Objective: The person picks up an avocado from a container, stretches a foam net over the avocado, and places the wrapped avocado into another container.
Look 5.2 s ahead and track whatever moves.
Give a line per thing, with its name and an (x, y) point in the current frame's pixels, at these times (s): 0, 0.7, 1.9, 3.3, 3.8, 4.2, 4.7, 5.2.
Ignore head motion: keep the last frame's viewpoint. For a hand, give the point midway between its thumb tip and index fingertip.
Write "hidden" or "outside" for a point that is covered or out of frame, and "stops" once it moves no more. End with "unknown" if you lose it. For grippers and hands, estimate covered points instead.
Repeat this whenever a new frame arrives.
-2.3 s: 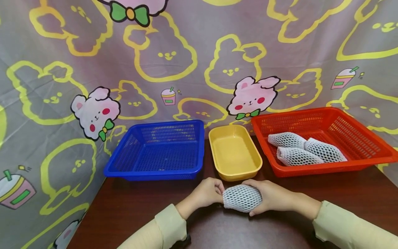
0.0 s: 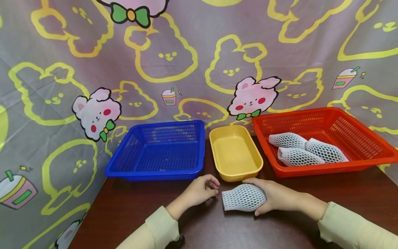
avocado in white foam net: (246, 198) (244, 198) (246, 196) (282, 165) (302, 146) (322, 137) (339, 133) hidden
left hand: (219, 190) (214, 189) (211, 190) (182, 158) (172, 154) stops
right hand: (248, 198) (247, 199) (249, 196) (285, 165) (306, 147) (327, 139) (347, 136) unknown

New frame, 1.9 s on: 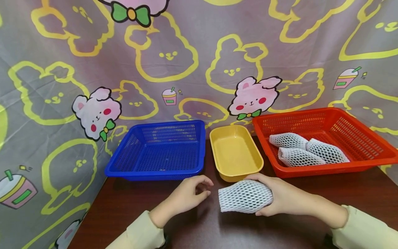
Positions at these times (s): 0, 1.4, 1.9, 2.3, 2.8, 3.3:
avocado in white foam net: (247, 196) (283, 165) (303, 146) (323, 137) (340, 133) hidden
left hand: (211, 190) (182, 158) (172, 154) stops
right hand: (250, 196) (286, 165) (307, 147) (328, 140) (348, 136) unknown

